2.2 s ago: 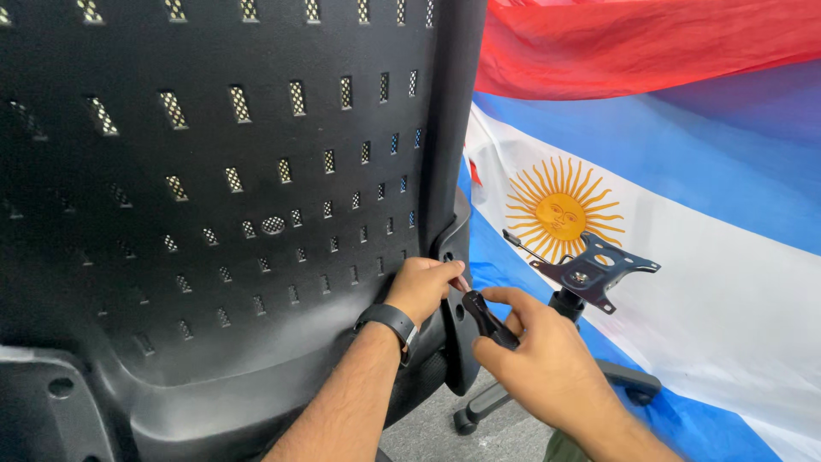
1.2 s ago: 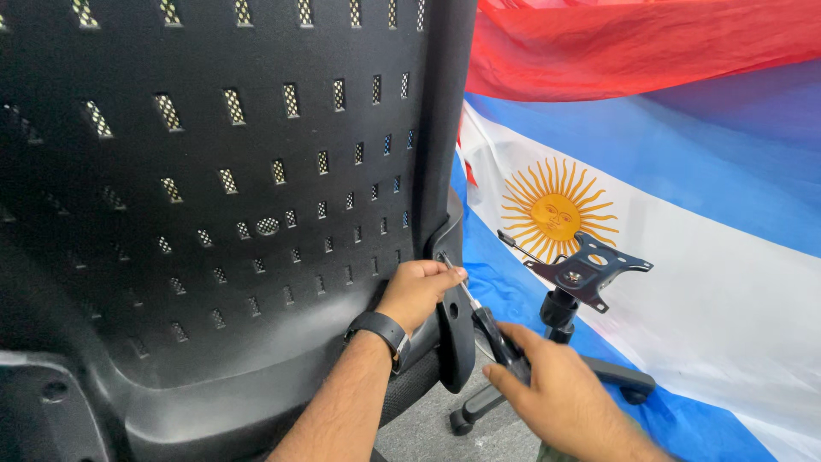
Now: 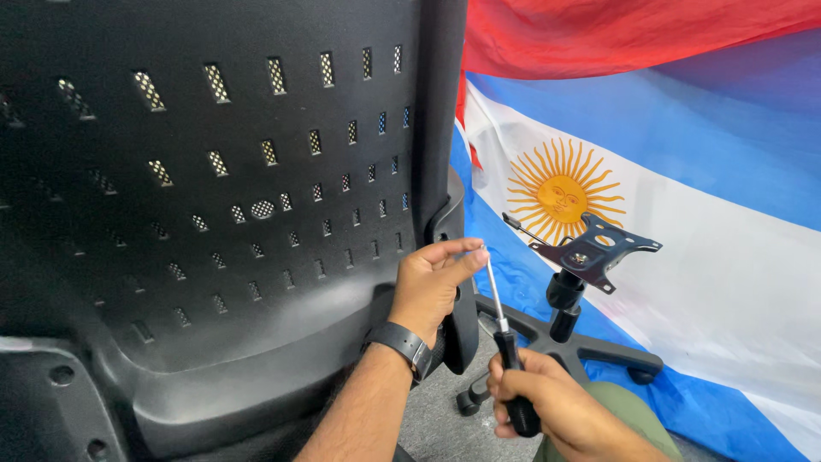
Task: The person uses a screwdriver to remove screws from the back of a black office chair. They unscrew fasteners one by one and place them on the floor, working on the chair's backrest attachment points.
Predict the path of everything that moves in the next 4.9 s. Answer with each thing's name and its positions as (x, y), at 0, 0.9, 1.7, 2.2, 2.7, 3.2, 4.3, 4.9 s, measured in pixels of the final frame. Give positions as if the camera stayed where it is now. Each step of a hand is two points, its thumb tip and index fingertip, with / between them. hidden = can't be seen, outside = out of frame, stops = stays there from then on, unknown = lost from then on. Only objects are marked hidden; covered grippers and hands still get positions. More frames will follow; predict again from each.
black-handled screwdriver: (507, 346) (499, 287) (491, 299) (499, 310) (484, 298) (490, 296) (489, 289) (506, 273)
left hand: (481, 259)/(480, 253) (434, 306)/(454, 324) (427, 287)/(472, 327) (464, 270)/(493, 312) (465, 268)/(476, 286) (465, 264)/(480, 296) (460, 286)/(496, 325) (477, 300)/(492, 324)
right hand: (492, 380)/(496, 379) (465, 297)/(476, 281) (466, 324)/(478, 318) (510, 311)/(487, 304) (487, 317)/(484, 324) (503, 287)/(485, 310) (491, 310)/(494, 274) (520, 289)/(518, 270)

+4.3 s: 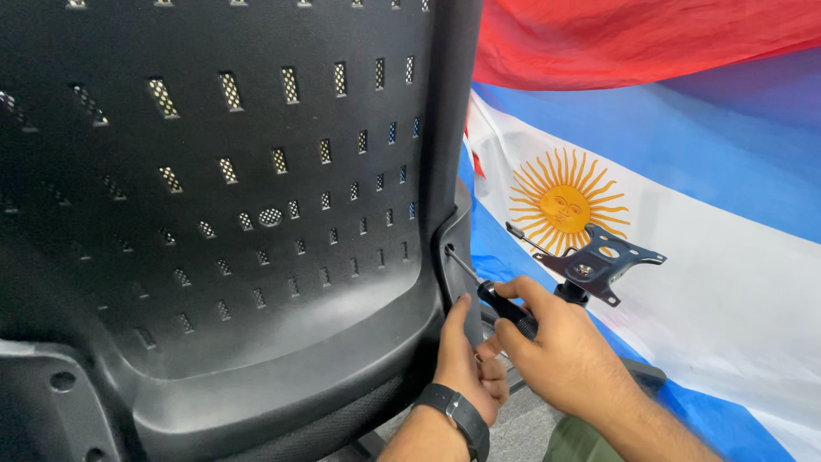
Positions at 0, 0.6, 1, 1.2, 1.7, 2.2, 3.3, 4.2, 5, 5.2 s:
black-handled screwdriver: (493, 298) (509, 281) (502, 275) (501, 285) (508, 291) (507, 277) (498, 275) (498, 287) (490, 289) (495, 293)
left hand: (463, 294)/(498, 333) (480, 308)/(494, 332) (474, 304)/(492, 343) (469, 273)/(490, 307) (477, 263)/(491, 283) (468, 282)/(489, 299) (470, 262)/(487, 283) (472, 258)/(483, 271) (475, 254)/(485, 273) (469, 256)/(477, 278)
right hand: (495, 319)/(497, 283) (524, 298)/(522, 278) (524, 302)/(503, 271) (499, 304)/(501, 275) (548, 303)/(525, 321) (521, 305)/(509, 263) (512, 285)/(512, 270) (495, 319)/(506, 275) (495, 324)/(481, 291) (513, 313)/(495, 294)

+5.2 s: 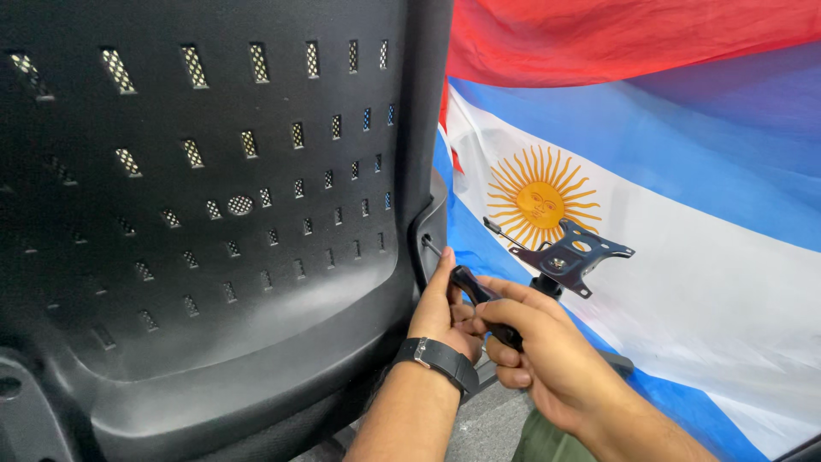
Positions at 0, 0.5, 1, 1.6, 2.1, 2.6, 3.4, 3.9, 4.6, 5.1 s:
black-handled screwdriver: (471, 287) (479, 262) (467, 276) (471, 261) (466, 263) (468, 277) (471, 255) (469, 273) (475, 262) (468, 272)
left hand: (446, 251)/(454, 273) (453, 279)/(485, 303) (446, 257)/(473, 273) (442, 277)/(467, 290) (460, 288)/(471, 306) (448, 249)/(465, 261) (443, 260)/(470, 293) (442, 240)/(453, 245) (433, 254)/(462, 274) (446, 245)/(464, 254)
right hand: (488, 306)/(471, 288) (497, 275)/(480, 260) (480, 320)/(471, 271) (480, 261)/(472, 262) (480, 310)/(460, 262) (460, 298)/(464, 265) (488, 290)/(466, 254) (467, 296)/(465, 266) (472, 273)/(463, 242) (468, 300)/(461, 265)

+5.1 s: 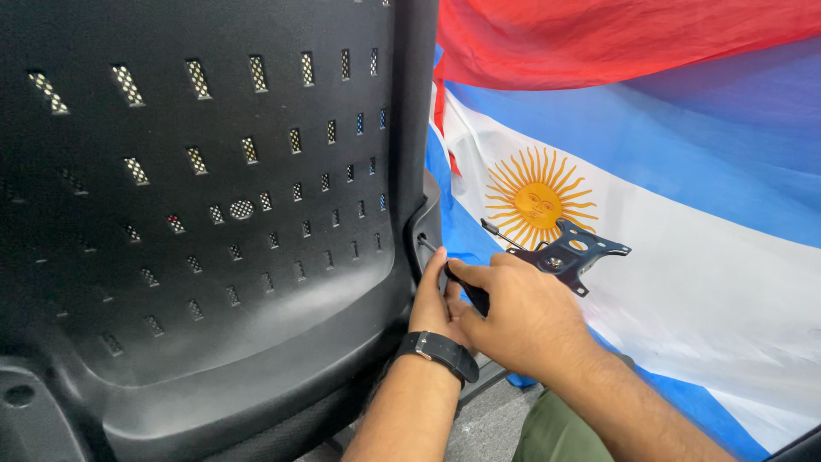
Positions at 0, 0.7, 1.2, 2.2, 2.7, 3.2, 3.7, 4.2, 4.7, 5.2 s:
black-handled screwdriver: (459, 277) (469, 260) (460, 284) (464, 269) (467, 268) (473, 261) (476, 259) (471, 266) (467, 271) (474, 268)
left hand: (438, 250)/(456, 259) (435, 269)/(469, 289) (447, 260)/(463, 280) (457, 306)/(459, 319) (446, 293)/(450, 308) (445, 300)/(450, 311) (464, 294)/(465, 310) (443, 306)/(449, 332) (457, 317)/(454, 329) (426, 298)/(436, 347)
right hand: (460, 305)/(452, 270) (491, 258)/(468, 263) (480, 333)/(456, 317) (486, 296)/(466, 261) (484, 288)/(477, 263) (495, 246)/(486, 266) (489, 246)/(483, 267) (475, 278)/(463, 253) (473, 294)/(460, 255) (489, 253)/(477, 266)

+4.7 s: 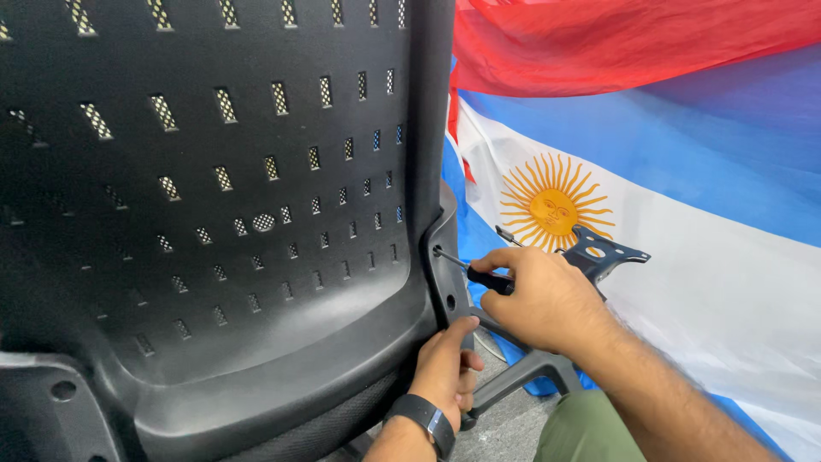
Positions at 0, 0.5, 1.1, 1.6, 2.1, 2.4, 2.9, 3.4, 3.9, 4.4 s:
left hand: (472, 322)/(469, 333) (441, 302)/(451, 351) (437, 314)/(455, 332) (436, 310)/(452, 342) (440, 311)/(456, 333) (435, 307)/(451, 332) (437, 304)/(450, 342) stops
right hand: (487, 298)/(474, 260) (503, 257)/(491, 271) (500, 306)/(477, 278) (505, 278)/(496, 288) (508, 308)/(487, 285) (484, 304)/(480, 281) (499, 270)/(494, 280) (495, 310)/(473, 278) (501, 274)/(497, 286) (490, 314)/(474, 282)

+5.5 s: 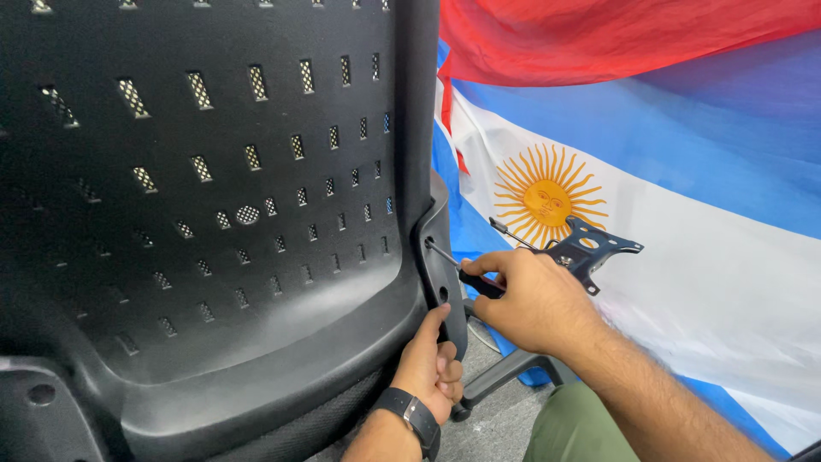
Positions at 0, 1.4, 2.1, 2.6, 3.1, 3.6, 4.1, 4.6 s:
black-handled screwdriver: (472, 277) (470, 282) (464, 270) (468, 265) (471, 279) (471, 288) (482, 311) (492, 251)
left hand: (444, 310)/(448, 324) (448, 315)/(429, 349) (453, 333)/(434, 348) (450, 325)/(443, 337) (455, 343)/(444, 332) (443, 333)/(438, 347) (418, 273)/(421, 273) (440, 278)/(416, 257)
right hand: (477, 302)/(469, 264) (488, 276)/(479, 293) (492, 306)/(460, 274) (500, 256)/(499, 268) (482, 312)/(467, 260) (477, 327)/(471, 266) (493, 316)/(479, 329) (475, 268)/(466, 251)

